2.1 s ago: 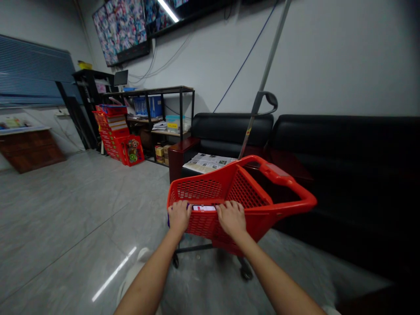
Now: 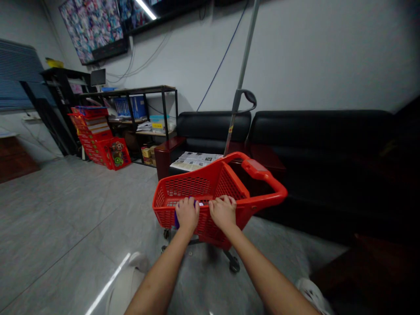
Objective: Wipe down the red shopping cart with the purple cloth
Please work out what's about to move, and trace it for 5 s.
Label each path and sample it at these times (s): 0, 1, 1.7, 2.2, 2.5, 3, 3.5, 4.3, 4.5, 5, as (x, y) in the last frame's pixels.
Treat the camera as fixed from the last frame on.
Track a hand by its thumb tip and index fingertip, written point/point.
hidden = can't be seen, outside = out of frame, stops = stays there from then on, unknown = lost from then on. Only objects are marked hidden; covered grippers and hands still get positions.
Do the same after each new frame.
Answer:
red shopping cart: (210, 199) (208, 200) (204, 197) (203, 195) (203, 193) (202, 193) (205, 191) stops
purple cloth: (181, 216) (193, 202) (197, 199) (198, 196) (210, 202) (207, 197) (213, 197) (204, 192) (207, 198) (216, 200)
left hand: (195, 202)/(192, 202) (197, 199)/(195, 198) (199, 196)/(198, 195) (201, 194)/(200, 194) (212, 196)/(212, 195) (207, 196)/(209, 196) (217, 199)/(216, 193) (207, 192)/(209, 186) (212, 194)/(214, 189) (218, 197)/(219, 191)
right hand: (211, 201)/(211, 206) (217, 204)/(216, 207) (225, 205)/(223, 200) (218, 208)/(216, 199) (221, 209)/(216, 199) (246, 208)/(247, 196) (239, 207)/(239, 197) (232, 202)/(231, 191) (230, 201)/(231, 191) (228, 203)/(229, 192)

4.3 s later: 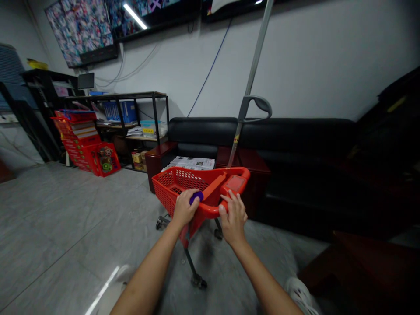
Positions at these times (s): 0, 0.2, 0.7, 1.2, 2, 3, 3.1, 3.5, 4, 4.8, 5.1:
purple cloth: (196, 198) (199, 203) (208, 206) (192, 198) (182, 206) (167, 210) (169, 208) (168, 208) (168, 207) (181, 199) (174, 204)
left hand: (198, 197)/(201, 192) (203, 199)/(205, 194) (209, 203)/(210, 196) (193, 198)/(196, 194) (196, 203)/(195, 193) (192, 191)/(188, 183) (194, 191)/(190, 182) (192, 190)/(188, 182) (191, 189)/(188, 181) (198, 192)/(196, 182) (196, 191)/(193, 182)
right hand: (222, 207)/(222, 196) (221, 206)/(221, 196) (219, 208)/(219, 197) (224, 198)/(223, 186) (213, 200)/(214, 189) (208, 198)/(210, 188) (208, 199)/(210, 188) (204, 201)/(204, 189) (201, 204)/(200, 191) (213, 204)/(212, 193) (207, 205)/(206, 195)

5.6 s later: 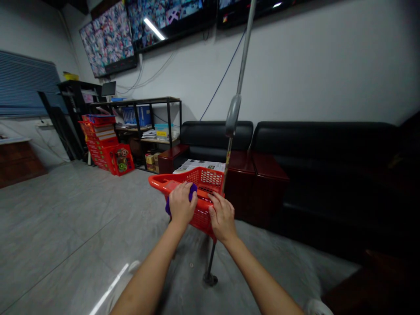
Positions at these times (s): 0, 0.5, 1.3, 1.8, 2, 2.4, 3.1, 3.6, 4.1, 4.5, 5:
red shopping cart: (197, 196) (200, 197) (209, 202) (214, 207) (215, 209) (219, 216) (217, 215) (219, 215) (218, 216) (215, 215) (215, 215)
purple cloth: (182, 197) (188, 193) (183, 194) (173, 206) (175, 202) (184, 213) (180, 212) (183, 217) (185, 220) (187, 220) (190, 222)
left hand: (195, 193)/(193, 184) (192, 192)/(192, 183) (185, 193)/(187, 187) (188, 195)/(187, 188) (185, 201)/(183, 192) (192, 218)/(191, 209) (196, 212)/(197, 203) (208, 210)/(207, 202) (208, 210)/(205, 207) (209, 211)/(206, 208) (212, 212)/(208, 210)
right hand: (212, 207)/(209, 196) (208, 208)/(207, 202) (210, 211)/(210, 200) (199, 208)/(204, 200) (195, 210)/(200, 201) (206, 215)/(204, 204) (198, 220)/(197, 206) (210, 222)/(210, 212) (208, 225)/(209, 212) (212, 230)/(214, 214) (222, 232)/(225, 218)

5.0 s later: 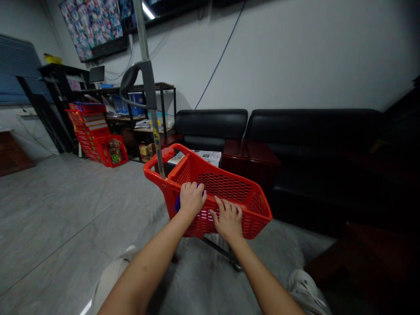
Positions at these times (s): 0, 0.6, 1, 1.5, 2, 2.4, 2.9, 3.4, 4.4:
red shopping cart: (207, 194) (206, 194) (203, 194) (199, 193) (198, 191) (196, 191) (196, 190) (193, 189) (191, 187)
purple cloth: (182, 201) (189, 205) (177, 202) (183, 199) (190, 206) (178, 202) (202, 196) (194, 205) (191, 198)
left hand: (204, 191)/(201, 190) (211, 193)/(207, 193) (198, 189)/(196, 188) (197, 189)/(195, 188) (209, 194)/(206, 194) (199, 190)/(197, 189) (210, 196)/(208, 194) (213, 196)/(210, 196) (203, 192)/(201, 191)
right hand: (214, 210)/(217, 197) (212, 211)/(215, 197) (219, 212)/(220, 200) (215, 209)/(214, 198) (224, 207)/(224, 205) (222, 207)/(224, 206) (222, 207)/(224, 207) (218, 205)/(220, 205) (223, 210)/(224, 211)

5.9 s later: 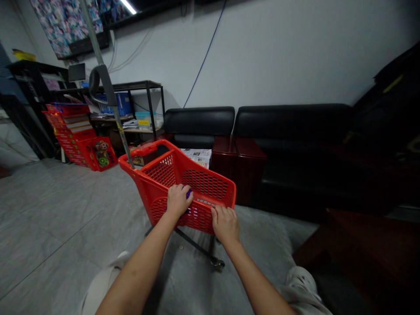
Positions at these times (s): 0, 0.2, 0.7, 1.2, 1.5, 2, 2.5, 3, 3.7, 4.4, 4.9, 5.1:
purple cloth: (187, 194) (182, 193) (198, 205) (192, 204) (195, 201) (194, 203) (181, 200) (182, 203) (181, 203) (163, 217) (162, 209) (149, 221)
left hand: (191, 193)/(189, 190) (186, 191)/(185, 189) (204, 203)/(203, 200) (199, 199)/(198, 197) (199, 199)/(198, 196) (201, 201)/(201, 197) (185, 199)/(187, 196) (186, 201)/(188, 198) (185, 200)/(187, 198) (176, 205)/(177, 204) (165, 206)/(168, 204) (166, 201)/(167, 200)
right hand: (213, 209)/(214, 211) (211, 210)/(209, 210) (210, 210)/(206, 209) (210, 211)/(206, 208) (212, 210)/(209, 210) (211, 211)/(208, 213) (200, 211)/(201, 212) (197, 210)/(199, 208) (195, 211)/(198, 210) (191, 210)/(192, 207) (184, 211)/(187, 212) (184, 207)/(185, 210)

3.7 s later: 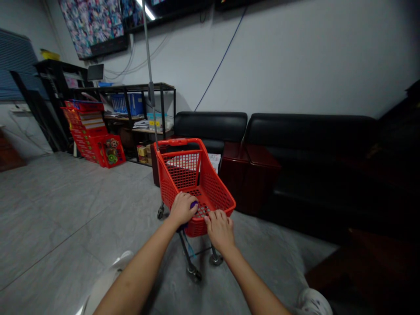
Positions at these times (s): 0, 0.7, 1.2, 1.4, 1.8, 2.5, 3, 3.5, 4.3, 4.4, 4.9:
purple cloth: (192, 207) (173, 220) (172, 212) (158, 222) (170, 222) (178, 212) (173, 221) (175, 207) (173, 214) (175, 218) (180, 212)
left hand: (196, 204)/(198, 203) (187, 209)/(188, 208) (176, 209)/(178, 207) (176, 204)/(177, 202) (188, 207)/(188, 204) (185, 207)/(185, 203) (194, 208)/(194, 207) (181, 205)/(182, 203) (184, 204)/(183, 203) (189, 207)/(188, 205) (185, 209)/(186, 207)
right hand: (206, 217)/(208, 216) (201, 215)/(203, 212) (194, 216)/(197, 217) (194, 212)/(195, 215) (200, 212)/(200, 216) (205, 214)/(205, 216) (206, 215)/(206, 217) (199, 214)/(197, 214) (194, 214)/(194, 216) (196, 214)/(195, 216) (191, 216)/(192, 219)

